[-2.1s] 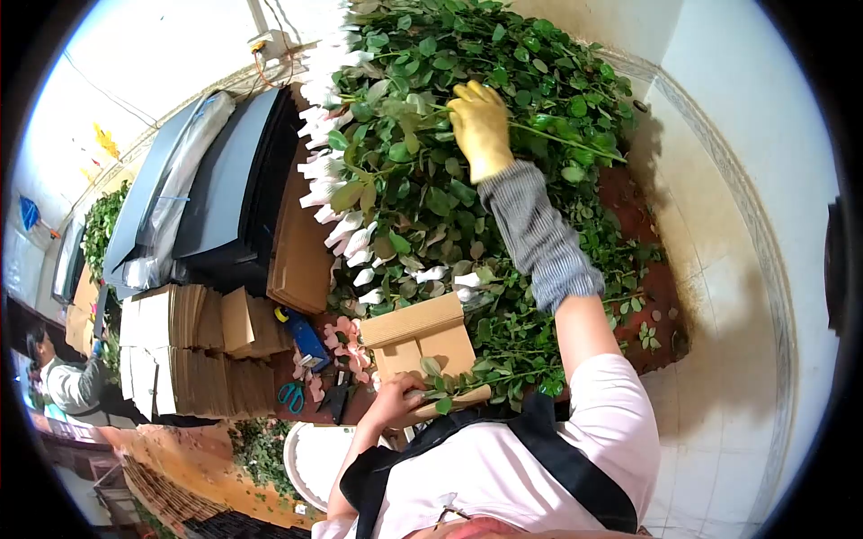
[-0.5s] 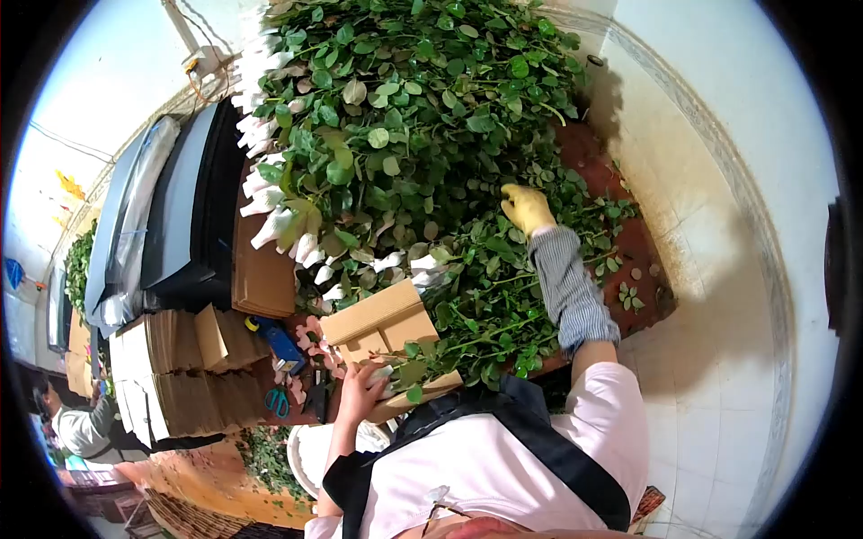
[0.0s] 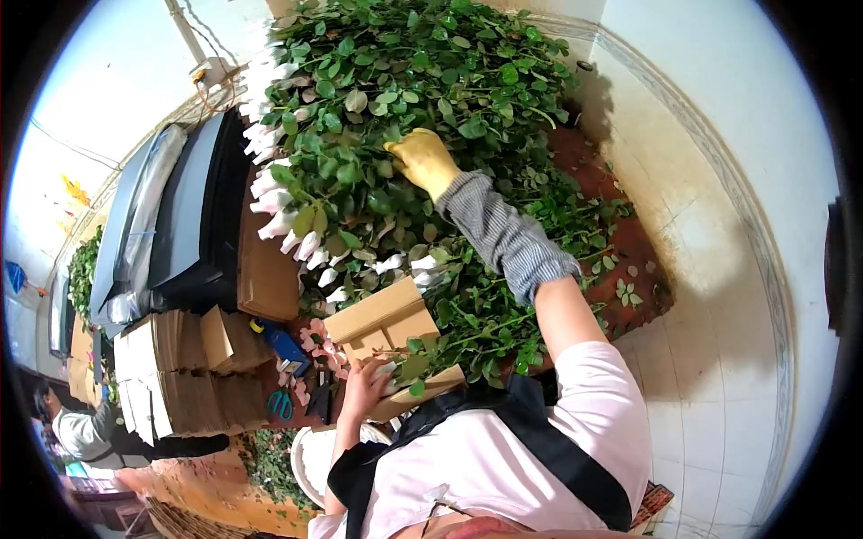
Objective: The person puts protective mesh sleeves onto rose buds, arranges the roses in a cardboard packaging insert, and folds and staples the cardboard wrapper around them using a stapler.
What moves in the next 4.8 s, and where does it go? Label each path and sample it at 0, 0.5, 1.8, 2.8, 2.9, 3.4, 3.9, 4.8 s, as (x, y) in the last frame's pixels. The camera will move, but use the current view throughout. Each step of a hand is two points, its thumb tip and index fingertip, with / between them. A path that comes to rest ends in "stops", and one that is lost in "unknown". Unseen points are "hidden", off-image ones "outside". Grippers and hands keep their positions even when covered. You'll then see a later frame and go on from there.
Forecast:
long-stemmed rose: (391, 155) (392, 189) (426, 252) (396, 272) (410, 265) hidden hidden hidden
long-stemmed rose: hidden hidden hidden hidden hidden (436, 242) (430, 236) (405, 220)
right hand: (399, 160)/(394, 152) (411, 178)/(405, 170) (466, 235)/(435, 216) (405, 245)/(395, 245) (429, 235)/(421, 217) (473, 214)/(459, 204) (443, 227)/(436, 232) (418, 207)/(404, 201)

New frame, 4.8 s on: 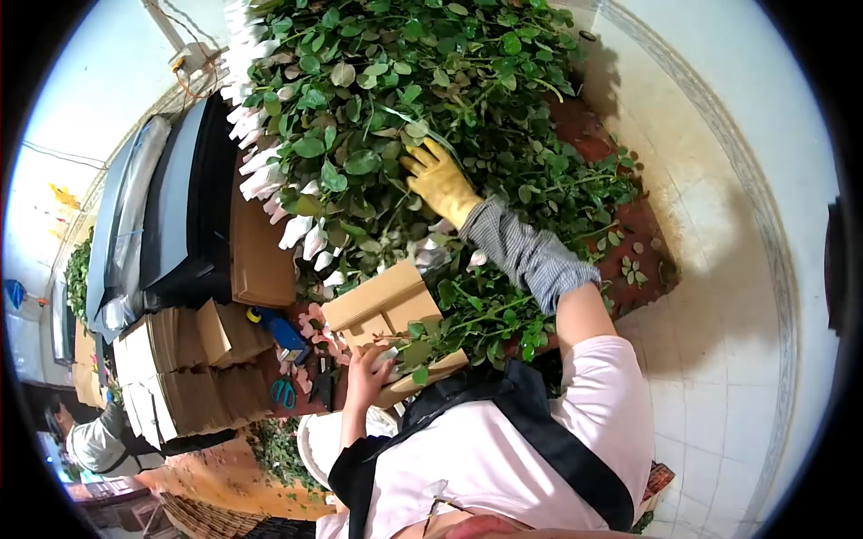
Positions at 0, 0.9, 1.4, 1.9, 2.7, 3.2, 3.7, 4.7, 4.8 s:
long-stemmed rose: (402, 199) (469, 326) (461, 316) (461, 316) (461, 316) hidden hidden hidden hidden
long-stemmed rose: hidden hidden hidden (375, 28) (405, 175) (455, 316) (446, 303) (468, 277) (467, 283)
left hand: (391, 362)/(386, 348) (386, 366)/(383, 353) (388, 365)/(382, 350) (389, 364)/(375, 340) (386, 364)/(372, 336) (386, 365)/(371, 345) (388, 359)/(374, 339) (377, 359)/(368, 334) (375, 359)/(368, 334)
right hand: (415, 184)/(400, 179) (476, 318)/(471, 317) (425, 196)/(408, 175) (369, 41)/(367, 30) (430, 154)/(440, 175) (480, 311)/(475, 310) (474, 301)/(461, 284) (485, 266)/(470, 266) (489, 278)/(474, 278)

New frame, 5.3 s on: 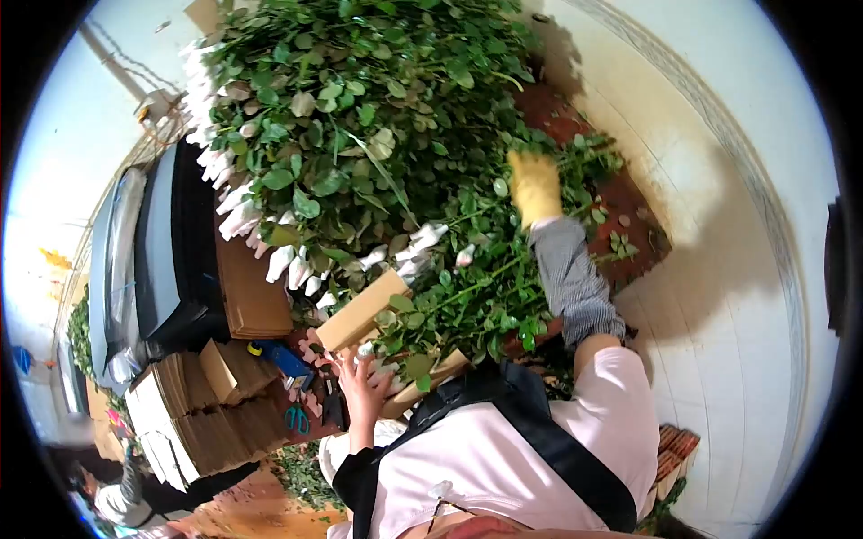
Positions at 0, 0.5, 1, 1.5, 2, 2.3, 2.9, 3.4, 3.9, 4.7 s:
long-stemmed rose: hidden hidden hidden (365, 3) (350, 20) (354, 125) (357, 124) hidden hidden hidden
long-stemmed rose: hidden hidden hidden hidden hidden hidden outside (344, 158) (428, 307) (446, 307)
white mesh sleeve: hidden hidden hidden hidden hidden hidden hidden hidden (325, 348) (356, 362)
right hand: (516, 171)/(513, 158) (374, 92)/(365, 76) (356, 57)/(355, 38) (370, 20)/(372, 13) (387, 11)/(377, 4) (390, 118)/(379, 107) (346, 20)/(345, 7) (411, 118)/(395, 111) (478, 286)/(468, 281) (497, 295)/(489, 283)

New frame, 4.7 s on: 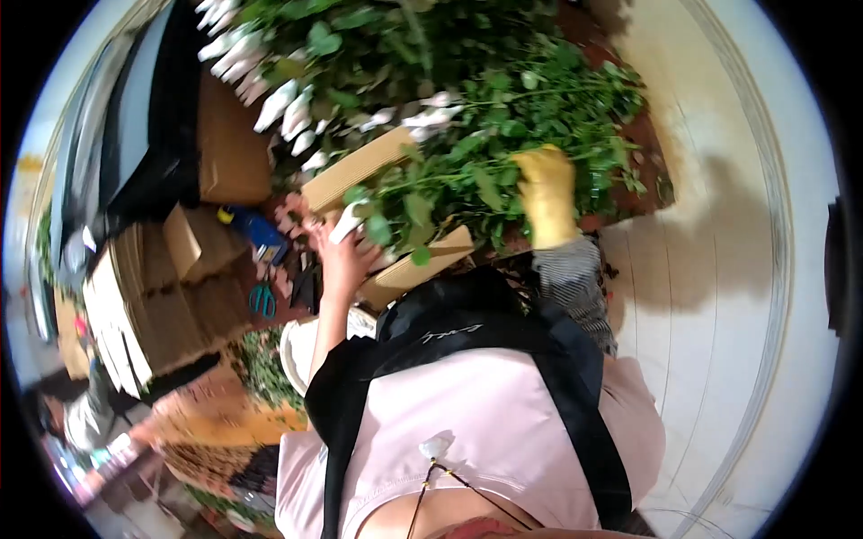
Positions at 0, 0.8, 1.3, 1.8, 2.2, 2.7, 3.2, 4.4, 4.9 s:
long-stemmed rose: (465, 172) (456, 186) (457, 179) (448, 161) (448, 161) (448, 161) (448, 161) (448, 161) hidden
white mesh sleeve: hidden hidden hidden hidden (361, 245) (382, 255) (356, 261) hidden hidden
white mesh sleeve: hidden hidden hidden hidden hidden (343, 214) (343, 214) (323, 232) hidden
white mesh sleeve: (347, 224) (341, 205) (340, 208) (340, 205) (340, 205) (340, 205) (340, 205) (340, 205) (350, 203)
left hand: (376, 246)/(358, 222) (377, 242)/(360, 220) (376, 244)/(358, 219) (372, 249)/(354, 224) (360, 269)/(357, 261) (374, 261)/(362, 271) (331, 262)/(337, 269) (301, 241)/(308, 240) (346, 209)/(339, 215)
right hand: (520, 175)/(515, 158) (492, 202)/(489, 184) (471, 168)/(475, 155) (480, 167)/(482, 150) (366, 286)/(337, 277) (398, 248)/(403, 241) (407, 239)/(405, 237) (396, 214)/(402, 206) (391, 198)/(402, 191)

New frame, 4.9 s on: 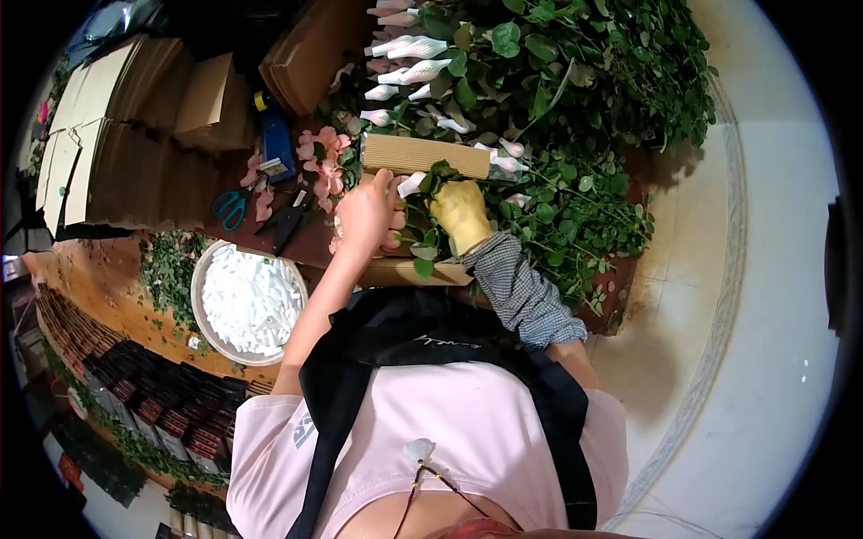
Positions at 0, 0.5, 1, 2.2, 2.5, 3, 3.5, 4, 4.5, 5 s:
left hand: (395, 185)/(382, 185) (412, 191)/(393, 192) (209, 296)/(184, 298) (365, 228)/(374, 215) (384, 243)/(386, 222) (387, 249)/(389, 228) (394, 202)/(382, 193) (399, 206)/(380, 189) (368, 195)/(365, 183) (310, 234)/(310, 227)
right hand: (428, 200)/(438, 200) (427, 197)/(431, 189) (426, 196)/(434, 192) (405, 252)/(415, 241) (407, 248)/(414, 236) (418, 203)/(426, 199) (412, 214)/(418, 208) (408, 206)/(405, 187) (402, 203)/(398, 176) (405, 211)/(415, 209)

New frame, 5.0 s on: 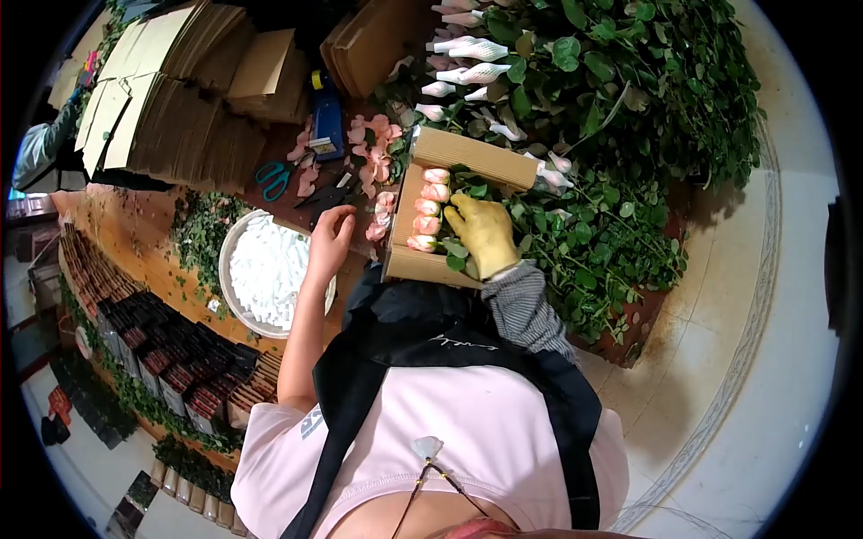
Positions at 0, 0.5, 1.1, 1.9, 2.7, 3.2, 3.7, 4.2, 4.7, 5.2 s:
small cardboard insert: (272, 67) (272, 67) (272, 67) (307, 78) (428, 213) (430, 210) (429, 219) hidden hidden hidden
left hand: (350, 217)/(350, 209) (420, 210)/(410, 200) (378, 199)/(374, 192) (328, 116)/(275, 60) (434, 237)/(446, 187) (441, 242)/(450, 186) (438, 236)/(445, 189) (426, 245)/(445, 198) (438, 235)/(439, 194) (437, 230)/(428, 196)
right hand: (448, 208)/(457, 207) (444, 198)/(454, 200) (439, 230)/(452, 194) (439, 230)/(454, 198) (445, 197)/(454, 185) (470, 298)/(466, 281) (456, 279)/(465, 277) (461, 184)/(466, 166) (465, 219)/(469, 200) (509, 233)/(514, 199)

